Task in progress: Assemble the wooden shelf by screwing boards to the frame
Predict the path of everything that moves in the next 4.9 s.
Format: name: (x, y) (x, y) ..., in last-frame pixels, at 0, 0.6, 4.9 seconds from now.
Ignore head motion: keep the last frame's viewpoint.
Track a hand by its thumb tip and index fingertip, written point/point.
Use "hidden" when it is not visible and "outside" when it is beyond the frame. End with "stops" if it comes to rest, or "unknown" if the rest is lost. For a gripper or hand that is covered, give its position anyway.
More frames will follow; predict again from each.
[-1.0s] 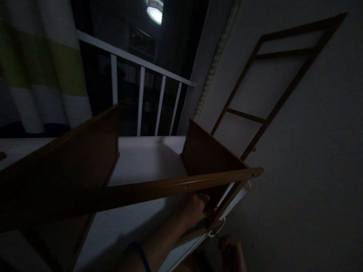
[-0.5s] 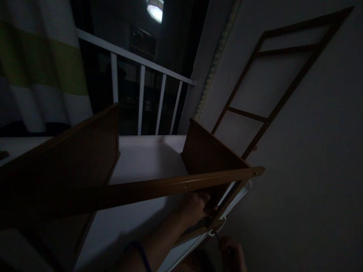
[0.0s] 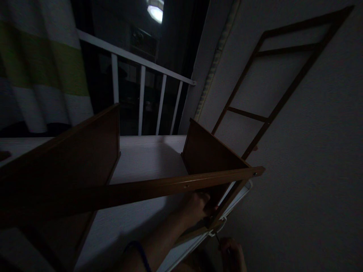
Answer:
right hand: (227, 254)/(221, 251) (228, 250)/(223, 250) (216, 239)/(218, 234)

